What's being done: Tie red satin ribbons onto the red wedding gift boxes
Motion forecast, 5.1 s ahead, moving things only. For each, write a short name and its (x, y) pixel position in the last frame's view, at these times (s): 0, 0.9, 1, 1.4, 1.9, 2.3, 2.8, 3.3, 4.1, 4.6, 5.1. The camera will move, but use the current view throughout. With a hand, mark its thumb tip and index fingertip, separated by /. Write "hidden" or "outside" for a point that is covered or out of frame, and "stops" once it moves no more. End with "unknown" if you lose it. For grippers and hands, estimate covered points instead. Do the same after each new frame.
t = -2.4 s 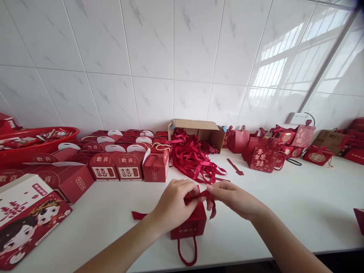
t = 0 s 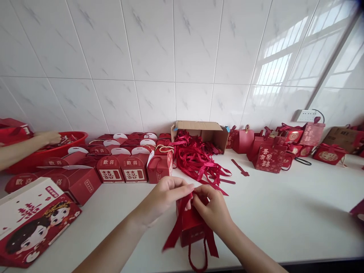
red square gift box with cord handles: (193, 223) (193, 223) (193, 223) (193, 223) (193, 223) (192, 216) (193, 215) (192, 213) (195, 221) stops
red satin ribbon: (190, 200) (194, 193) (192, 192) (189, 193) (189, 197) (193, 196) (193, 195) (194, 194) (196, 203) (192, 203) (187, 201)
left hand: (197, 186)/(190, 203) (189, 193)/(186, 194) (186, 193)/(183, 199) (183, 192)/(184, 195) (188, 198)/(187, 191) (188, 196)/(188, 191) (188, 194)/(186, 189) (191, 192)/(187, 184) (192, 198)/(194, 202) (188, 196)/(192, 200) (186, 193)/(192, 199)
right hand: (193, 195)/(191, 200) (191, 193)/(194, 208) (191, 194)/(194, 204) (192, 194)/(198, 196) (194, 200)/(191, 198) (198, 198)/(193, 196) (196, 196)/(194, 200) (195, 194)/(193, 205) (205, 203)/(200, 207) (209, 196)/(199, 186) (201, 198)/(186, 203)

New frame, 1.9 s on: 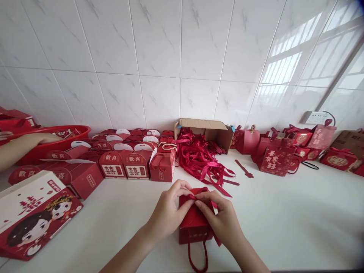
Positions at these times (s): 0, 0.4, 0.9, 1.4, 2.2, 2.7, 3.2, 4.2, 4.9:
red satin ribbon: (193, 197) (197, 196) (196, 195) (198, 195) (200, 203) (196, 203) (191, 201) (194, 205) (194, 204)
left hand: (192, 198)/(191, 191) (192, 197)/(192, 191) (192, 195)/(190, 188) (195, 192)/(191, 183) (196, 199)/(199, 202) (192, 197)/(196, 201) (190, 193)/(196, 199) (190, 206)/(190, 204) (199, 195)/(190, 199)
right hand: (198, 201)/(195, 198) (202, 199)/(196, 196) (200, 197)/(197, 201) (199, 195)/(197, 206) (210, 205)/(204, 208) (214, 197)/(204, 187) (206, 199)/(189, 204) (207, 201)/(192, 215) (205, 202)/(192, 212)

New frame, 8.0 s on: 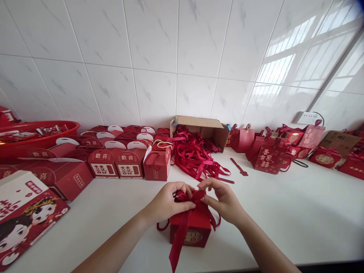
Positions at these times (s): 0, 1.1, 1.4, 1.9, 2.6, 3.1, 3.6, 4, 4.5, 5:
red square gift box with cord handles: (191, 223) (191, 223) (191, 223) (186, 225) (185, 226) (186, 229) (181, 230) (183, 229) (185, 228) (193, 230)
red satin ribbon: (193, 199) (191, 202) (191, 199) (195, 201) (194, 206) (196, 207) (191, 209) (193, 207) (194, 206) (194, 214)
left hand: (197, 206)/(189, 202) (195, 210)/(189, 205) (192, 196)/(184, 199) (195, 199)/(191, 200) (196, 207)/(179, 203) (197, 211)/(178, 202) (193, 211)/(179, 211) (193, 209)/(173, 201) (194, 206)/(178, 207) (185, 191)/(185, 211)
right hand: (201, 195)/(198, 188) (200, 202)/(194, 196) (200, 198)/(192, 189) (202, 200)/(196, 193) (203, 190)/(203, 186) (201, 192)/(205, 185) (193, 210)/(206, 205) (196, 199)/(209, 194) (204, 189)/(204, 181) (206, 263)/(212, 195)

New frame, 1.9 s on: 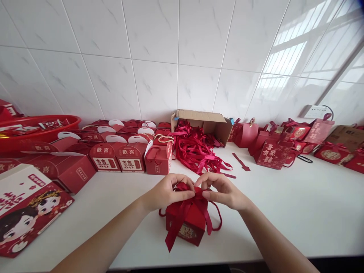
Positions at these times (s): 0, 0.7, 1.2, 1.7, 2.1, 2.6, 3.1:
red square gift box with cord handles: (187, 219) (186, 220) (187, 223) (182, 224) (184, 223) (186, 222) (194, 224)
red satin ribbon: (196, 196) (195, 200) (197, 201) (192, 203) (194, 201) (195, 201) (194, 207)
left hand: (196, 193)/(192, 194) (196, 201)/(180, 197) (198, 205)/(179, 196) (194, 205)/(180, 205) (193, 203)/(173, 195) (194, 200)/(179, 201) (186, 185)/(186, 205)
right hand: (203, 194)/(197, 187) (204, 185)/(204, 180) (202, 187)/(206, 179) (194, 204)/(207, 199) (197, 193)/(210, 188) (206, 184)/(205, 176) (207, 255)/(213, 189)

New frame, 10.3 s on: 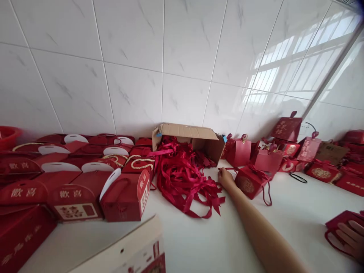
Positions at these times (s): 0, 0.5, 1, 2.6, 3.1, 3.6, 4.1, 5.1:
dark red strap with flower-shaped end: hidden (241, 225) outside outside outside outside outside outside
right hand: (218, 167)/(218, 165) (251, 250)/(248, 259) outside unknown

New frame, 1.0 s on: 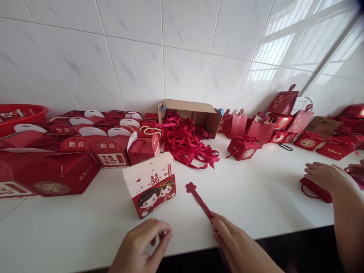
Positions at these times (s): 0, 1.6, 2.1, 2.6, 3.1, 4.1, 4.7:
dark red strap with flower-shaped end: (200, 201) (181, 210) (181, 210) (181, 210) (189, 217) (189, 213) (186, 217)
small gold fastener stud: hidden (181, 239) (177, 237) (179, 241) (200, 224) (190, 219) (186, 221)

